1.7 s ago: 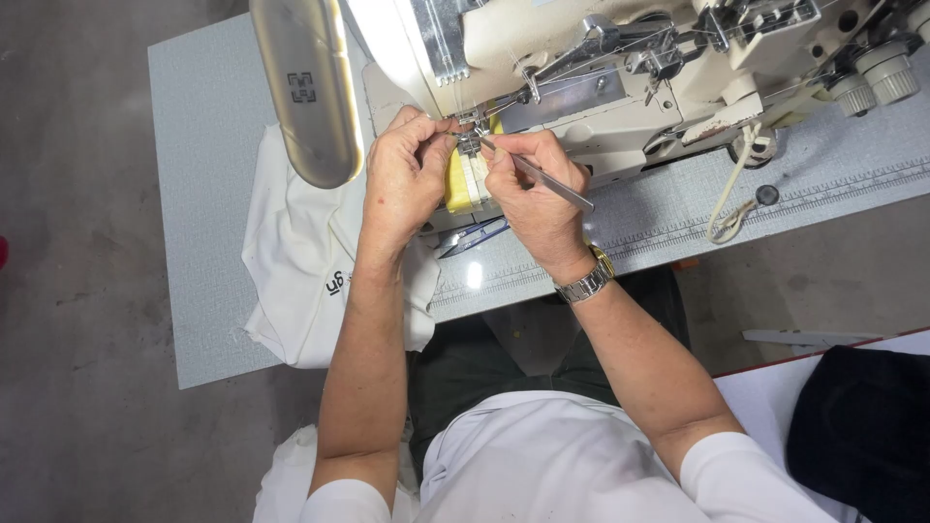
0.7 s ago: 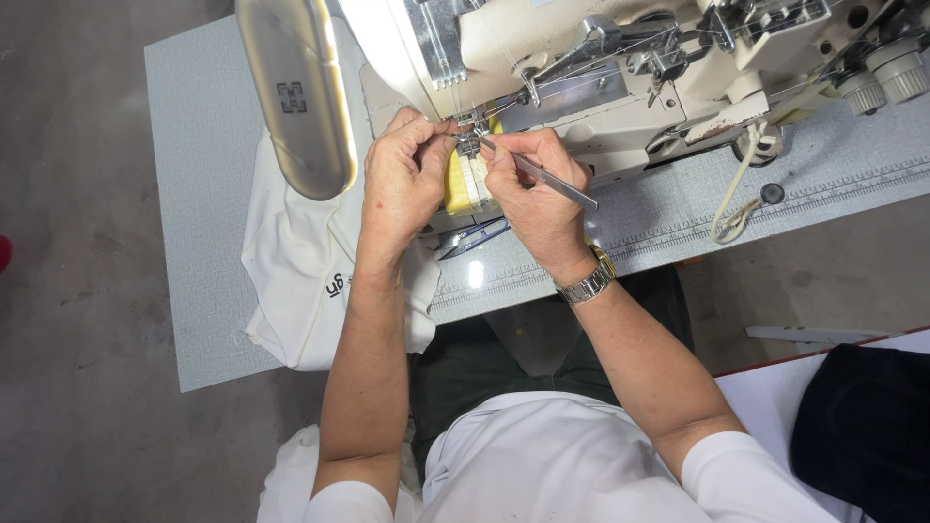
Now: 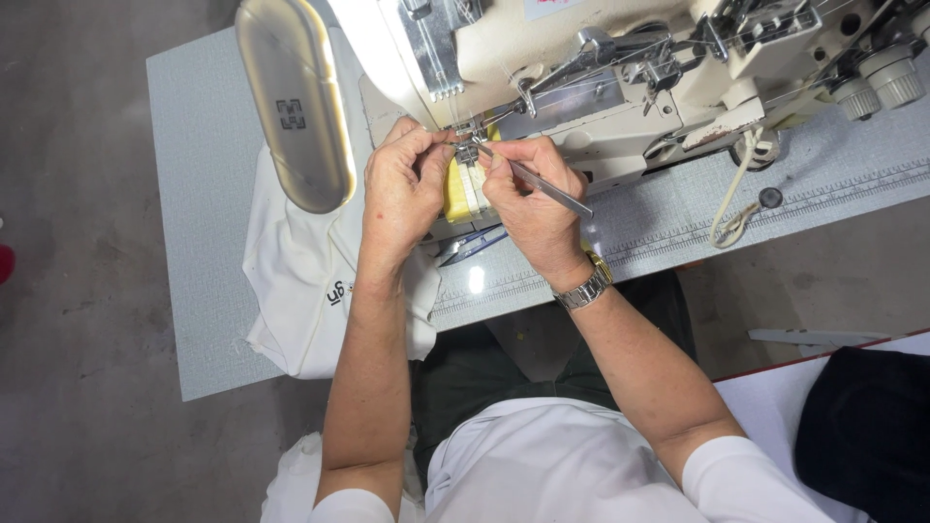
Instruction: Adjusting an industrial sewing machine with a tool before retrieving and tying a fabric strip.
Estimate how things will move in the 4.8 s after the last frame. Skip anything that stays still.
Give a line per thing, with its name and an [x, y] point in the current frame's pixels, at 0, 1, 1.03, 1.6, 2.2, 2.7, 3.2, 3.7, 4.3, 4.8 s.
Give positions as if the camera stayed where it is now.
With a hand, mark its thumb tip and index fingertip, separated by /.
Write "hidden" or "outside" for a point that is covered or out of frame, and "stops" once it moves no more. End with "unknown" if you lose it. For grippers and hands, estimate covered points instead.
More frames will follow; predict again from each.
metal tweezers: [541, 183] [551, 178] [555, 180] [583, 224] [585, 274] [586, 315] [528, 259] [487, 263] [617, 254] [504, 234]
blue thread snips: [474, 245] [474, 245] [474, 245] hidden hidden [551, 300] [492, 231] [482, 252] stops
left hand: [446, 145]/[458, 141] [444, 147]/[452, 143] [443, 148]/[451, 144] [483, 229]/[515, 206] [471, 253]/[478, 248] [469, 190]/[471, 195] [459, 200]/[467, 206] [456, 200]/[463, 197] [409, 179]/[415, 175] [425, 156]/[432, 143]
right hand: [498, 161]/[497, 150] [502, 156]/[503, 144] [505, 158]/[505, 147] [541, 245]/[513, 249] [469, 269]/[464, 256] [557, 284]/[521, 291] [505, 207]/[475, 239] [511, 264]/[505, 260] [609, 207]/[537, 215] [457, 210]/[466, 184]

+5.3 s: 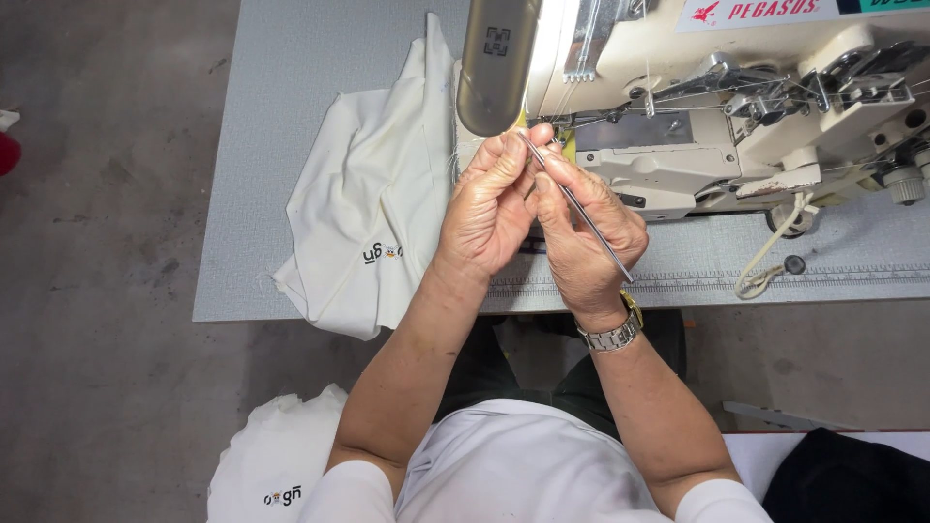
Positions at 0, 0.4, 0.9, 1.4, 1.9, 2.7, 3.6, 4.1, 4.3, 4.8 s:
metal tweezers: [578, 209] [583, 209] [627, 196] [618, 175] [619, 177] [618, 175] [623, 172] [621, 172] stops
left hand: [519, 139]/[525, 135] [520, 148]/[526, 134] [546, 139]/[513, 137] [519, 139]/[541, 139] stops
right hand: [536, 177]/[552, 158] [542, 177]/[555, 160] [583, 175]/[589, 164] [563, 159]/[568, 152] [569, 158]/[575, 146] stops

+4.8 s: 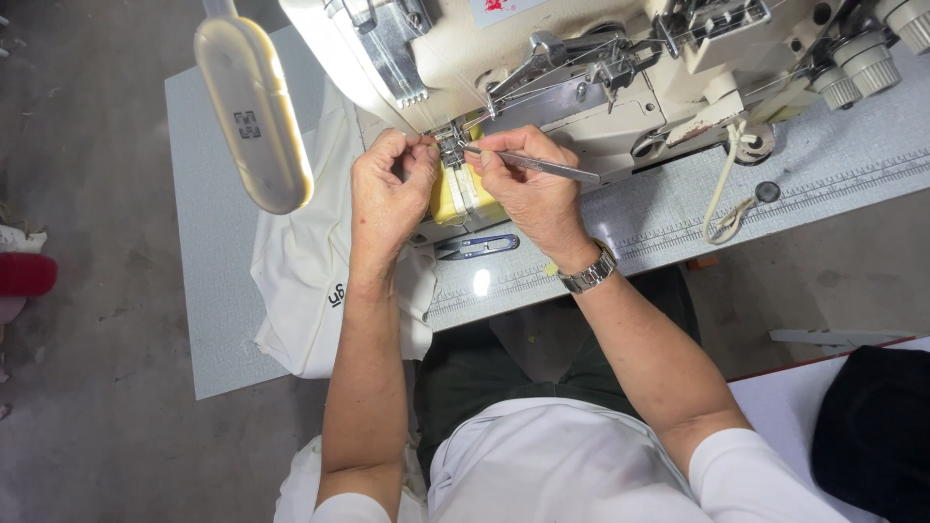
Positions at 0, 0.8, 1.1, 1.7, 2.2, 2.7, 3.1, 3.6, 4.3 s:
metal tweezers: [536, 164] [611, 214] [593, 234] [556, 275] [510, 257] [507, 224] [472, 260] [579, 209] [541, 189]
blue thread snips: [480, 247] [480, 247] [491, 255] [524, 279] [482, 216] [478, 236] [469, 253] [557, 197] [527, 205]
left hand: [434, 150]/[439, 145] [498, 206]/[489, 214] [468, 228]/[475, 232] [448, 179]/[451, 180] [448, 188]/[454, 191] [454, 177]/[457, 173] [425, 187]/[428, 179] [462, 211]/[470, 199] [457, 173]/[461, 169]
right hand: [479, 153]/[480, 141] [579, 240]/[557, 252] [479, 265]/[461, 245] [532, 253]/[494, 268] [490, 192]/[468, 233] [479, 208]/[459, 239] [484, 263]/[488, 258] [514, 203]/[493, 204] [546, 175]/[502, 186]

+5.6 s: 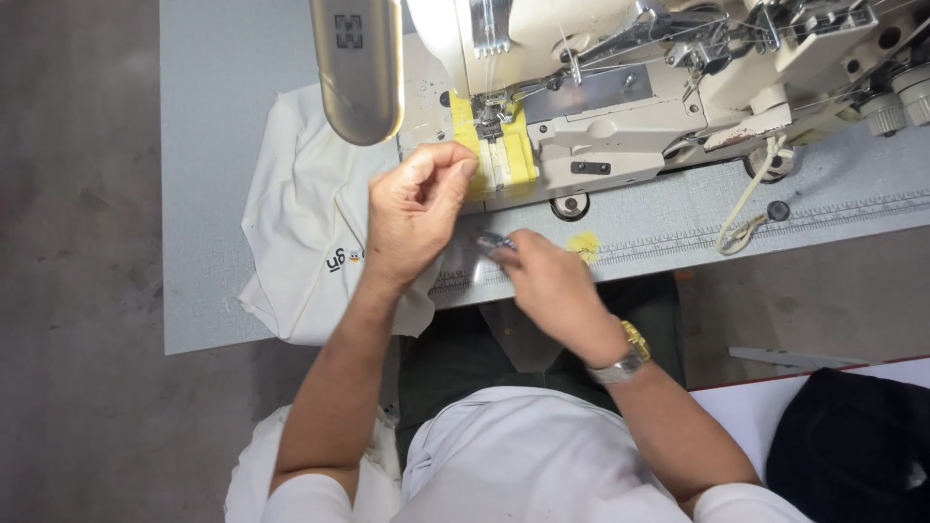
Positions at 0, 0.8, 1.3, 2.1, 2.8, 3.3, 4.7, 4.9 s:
metal tweezers: [497, 250] [593, 219] [533, 196] [534, 192] [566, 186] [559, 178] stops
left hand: [471, 167]/[475, 163] [444, 130]/[455, 124] [459, 120]/[472, 101] [453, 127]/[465, 113] [480, 128]/[460, 104] [462, 125]/[482, 122] [467, 123]/[475, 116] [466, 124]/[474, 116]
right hand: [505, 254]/[509, 255] [529, 188]/[536, 161] [486, 168]/[500, 144] [486, 164]/[494, 143] [525, 158]/[526, 151] [516, 152]/[515, 141] [511, 145]/[513, 135] [509, 146]/[511, 135]

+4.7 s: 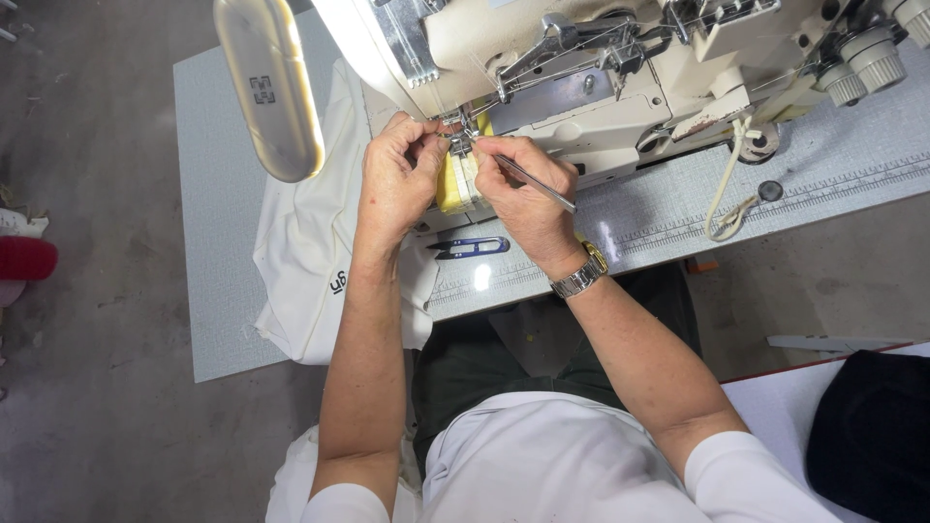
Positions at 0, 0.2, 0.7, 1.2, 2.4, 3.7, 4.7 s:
metal tweezers: [527, 177] [527, 177] [525, 177] [527, 175] [534, 173] [529, 170] [498, 264]
left hand: [443, 140]/[451, 132] [443, 140]/[450, 132] [443, 141]/[450, 134] [442, 142]/[449, 133] [443, 145]/[451, 132] [444, 127]/[409, 151] [442, 145]/[423, 130]
right hand: [484, 155]/[483, 145] [482, 156]/[480, 145] [481, 155]/[480, 144] [483, 153]/[484, 143] [485, 155]/[486, 139] [484, 149]/[482, 137] [466, 246]/[472, 198]

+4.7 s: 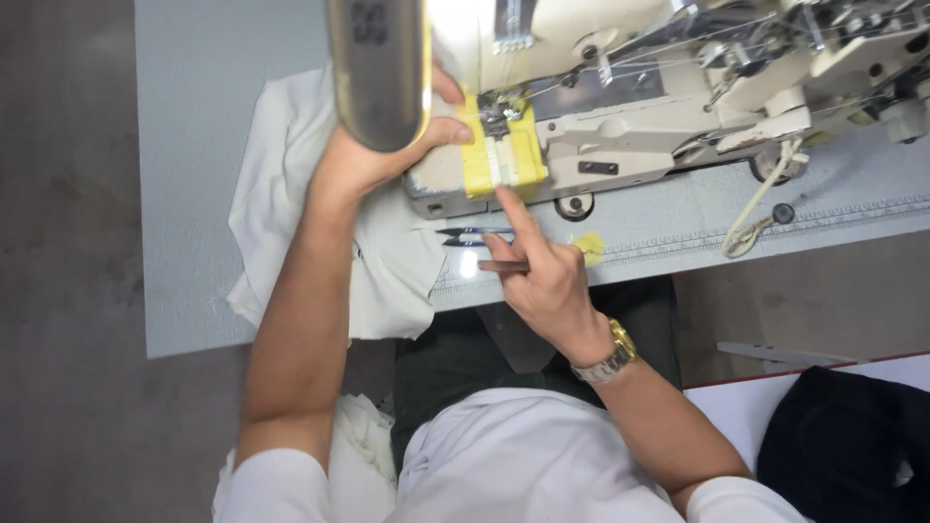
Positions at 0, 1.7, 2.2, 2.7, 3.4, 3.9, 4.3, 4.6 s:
metal tweezers: [520, 266] hidden hidden hidden [673, 251] outside outside outside
small yellow tape scrap: hidden hidden hidden hidden [644, 221] outside [920, 181] [920, 181]
left hand: [473, 127]/[453, 107] [783, 433]/[785, 429] outside outside [596, 267]/[589, 251] [584, 262]/[606, 260] [583, 261]/[596, 255] [605, 264]/[605, 252]
right hand: [485, 241]/[503, 192] [821, 417]/[840, 398] unknown

